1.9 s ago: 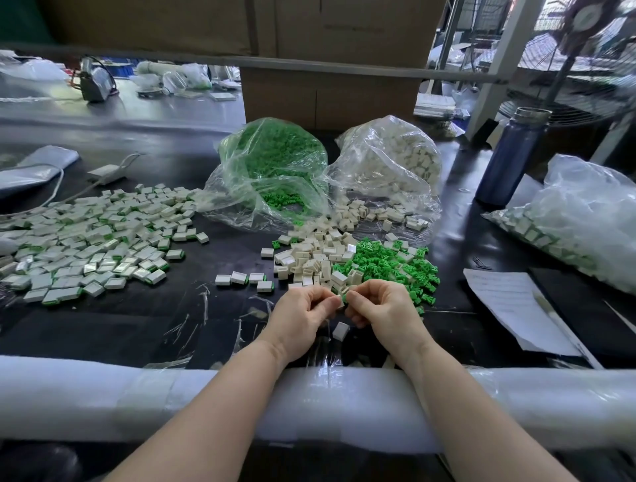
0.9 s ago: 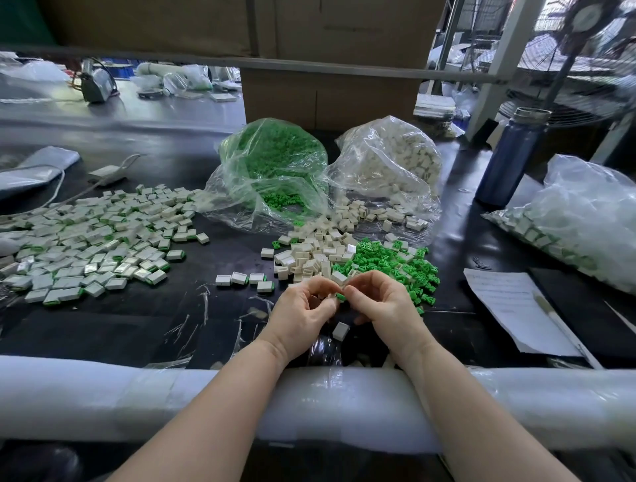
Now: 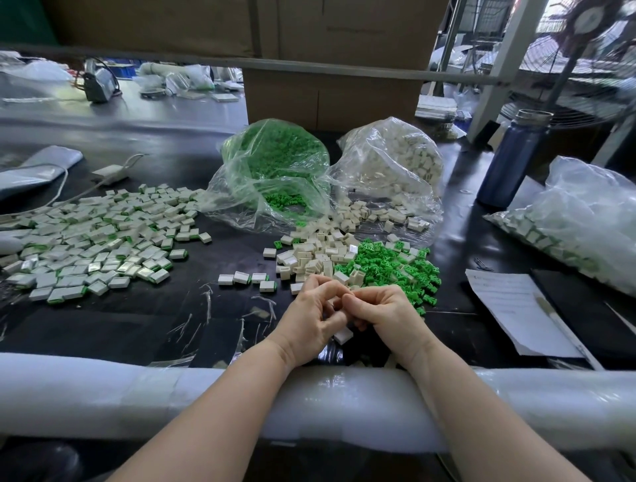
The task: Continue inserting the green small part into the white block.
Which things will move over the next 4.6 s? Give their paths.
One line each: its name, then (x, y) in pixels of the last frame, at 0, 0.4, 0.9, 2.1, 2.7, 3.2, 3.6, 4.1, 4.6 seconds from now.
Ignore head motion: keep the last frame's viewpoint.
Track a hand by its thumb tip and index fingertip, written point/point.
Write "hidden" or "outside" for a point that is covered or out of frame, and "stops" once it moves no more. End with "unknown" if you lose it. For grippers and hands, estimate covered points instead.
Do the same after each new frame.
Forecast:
white plastic block: (337, 302) (336, 302) (337, 301) (337, 299) (338, 298) (327, 291) (269, 285) stops
white block with green insert: (344, 335) (344, 335) (344, 335) (344, 335) (344, 335) (344, 335) (344, 335) (344, 335) (343, 296)
small green insert: hidden hidden hidden hidden (343, 295) (332, 290) (305, 289) (272, 288) (272, 288)
left hand: (346, 311)/(355, 305) (347, 311)/(356, 305) (347, 308)/(354, 304) (349, 298)/(354, 296) (347, 297)/(346, 295) (333, 287)/(336, 281) (264, 279)/(267, 270) (357, 317)/(348, 307) (341, 304)/(346, 292)
right hand: (339, 299)/(332, 308) (339, 299)/(333, 308) (339, 295)/(331, 304) (342, 284)/(332, 303) (343, 294)/(348, 297) (347, 288)/(348, 290) (347, 292)/(353, 296) (350, 291)/(355, 295) (352, 297)/(349, 291)

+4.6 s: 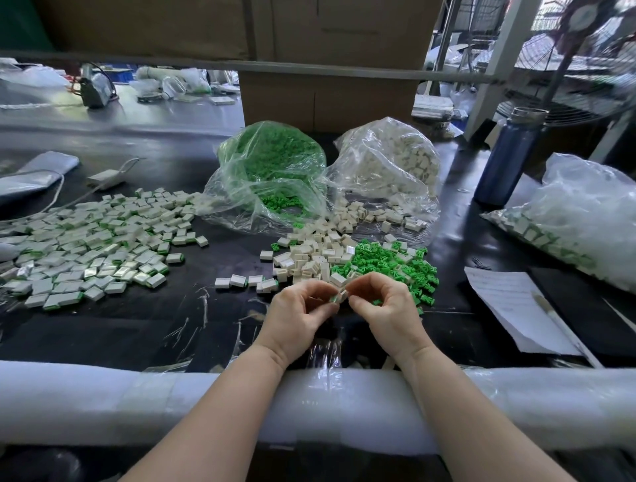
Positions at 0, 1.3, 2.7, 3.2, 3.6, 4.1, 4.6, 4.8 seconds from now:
white block with green insert: (339, 297) (337, 302) (340, 299) (343, 300) (343, 302) (343, 299) (307, 283) (277, 277)
left hand: (338, 305)/(343, 293) (337, 303)/(337, 297) (342, 304)/(338, 293) (345, 308)/(341, 296) (346, 307)/(343, 298) (345, 305)/(338, 298) (318, 283)/(316, 273) (275, 274)/(276, 265)
right hand: (349, 298)/(345, 292) (335, 304)/(334, 298) (345, 295)/(334, 293) (345, 296)/(336, 296) (344, 298)/(335, 298) (345, 292)/(336, 294) (344, 290)/(345, 288) (350, 287)/(350, 288)

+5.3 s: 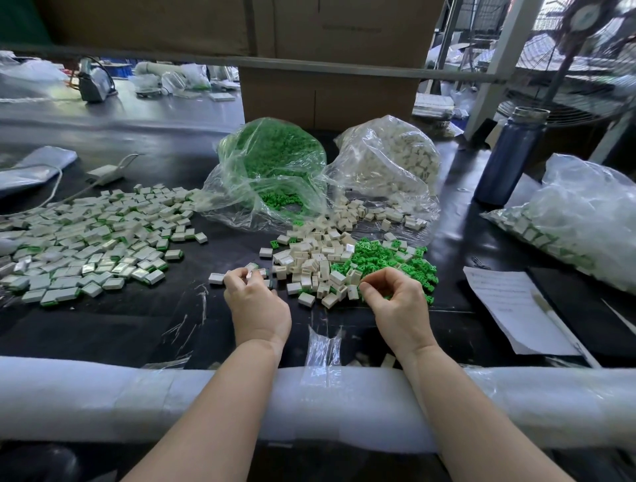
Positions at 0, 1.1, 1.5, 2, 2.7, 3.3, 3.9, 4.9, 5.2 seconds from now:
small green insert: hidden hidden (350, 286) (350, 281) (343, 294) hidden hidden (340, 299) (341, 295)
left hand: (265, 289)/(255, 268) (336, 299)/(345, 289) (341, 298)/(342, 293) (333, 294)/(335, 285) (332, 292)/(333, 290) (336, 300)/(343, 295) (338, 309)/(346, 305) (335, 301)/(341, 301) (335, 297)/(342, 296)
right hand: (359, 283)/(360, 285) (371, 279)/(369, 281) (357, 283)/(345, 280) (352, 284)/(348, 279) (341, 295)/(343, 295) (340, 303)/(343, 297) (336, 311)/(341, 306) (337, 303)/(341, 310) (339, 297)/(341, 303)

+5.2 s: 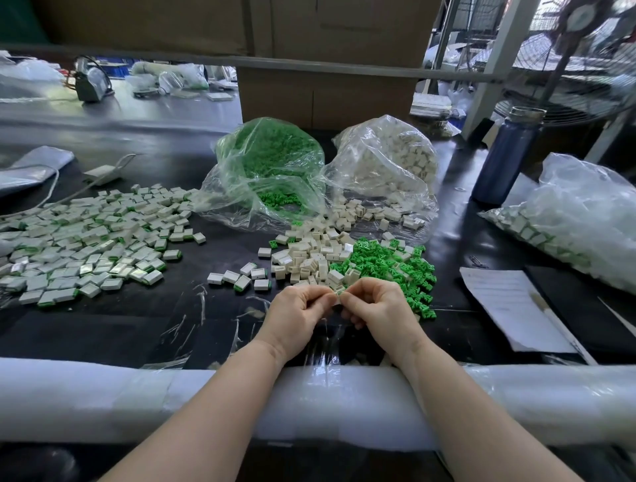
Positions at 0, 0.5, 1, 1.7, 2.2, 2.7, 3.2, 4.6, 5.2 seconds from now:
left hand: (334, 296)/(341, 296) (338, 300)/(344, 298) (344, 300)/(349, 295) (342, 305)/(350, 299) (343, 304)/(350, 298) (341, 311)/(350, 308) (344, 317)/(347, 309) (342, 314)/(352, 309) (341, 295)/(341, 294)
right hand: (338, 296)/(340, 303) (334, 298)/(339, 301) (332, 290)/(325, 302) (331, 293)/(323, 304) (331, 293)/(322, 303) (331, 300)/(323, 307) (332, 303)/(326, 308) (334, 304)/(328, 309) (339, 286)/(335, 283)

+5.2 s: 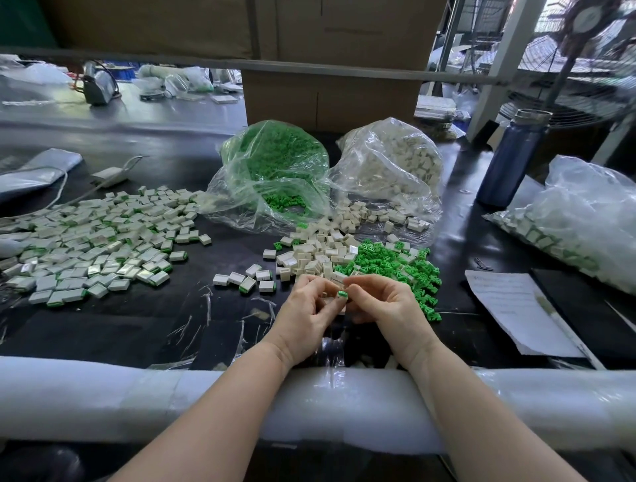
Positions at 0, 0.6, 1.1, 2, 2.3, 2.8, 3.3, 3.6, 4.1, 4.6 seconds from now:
white plastic block: (338, 296) (334, 292) (267, 282) (260, 279) stops
white plastic block: hidden hidden (306, 289) (312, 286) (338, 295) (339, 299) (335, 298) (337, 298) (339, 301) (341, 307)
small green insert: (342, 294) (335, 292) (270, 285) (264, 284) stops
left hand: (346, 298)/(346, 296) (335, 292)/(337, 289) (276, 282)/(265, 266) (311, 287)/(307, 278) (340, 301)/(341, 290) (342, 307)/(342, 296) (341, 303)/(338, 294) (344, 300)/(343, 293) (337, 300)/(346, 293) (339, 309)/(348, 307)
right hand: (344, 288)/(340, 285) (350, 287)/(353, 290) (372, 280)/(375, 285) (347, 298)/(350, 289) (354, 291)/(356, 287) (353, 289)/(356, 284) (346, 295)/(344, 289) (347, 294)/(350, 292) (344, 298)/(345, 293) (343, 311)/(349, 306)

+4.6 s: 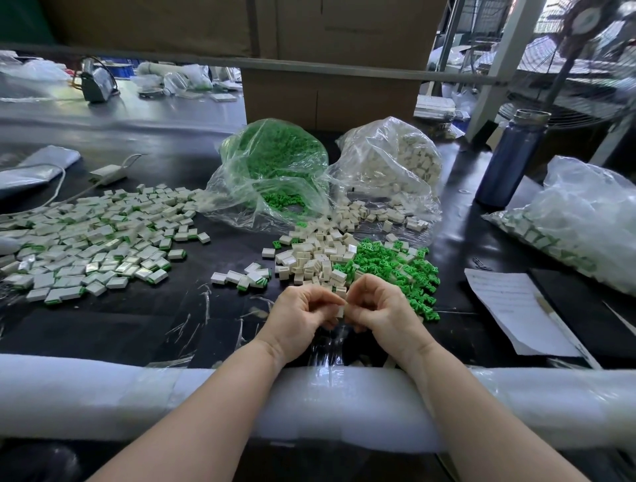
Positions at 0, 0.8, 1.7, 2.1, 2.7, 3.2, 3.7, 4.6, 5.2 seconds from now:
left hand: (337, 308)/(347, 306) (337, 291)/(344, 299) (338, 303)/(343, 300) (345, 299)/(349, 293) (347, 310)/(356, 304) stops
right hand: (342, 310)/(347, 304) (345, 289)/(345, 297) (335, 300)/(341, 302) (336, 288)/(331, 304) (336, 301)/(328, 304) stops

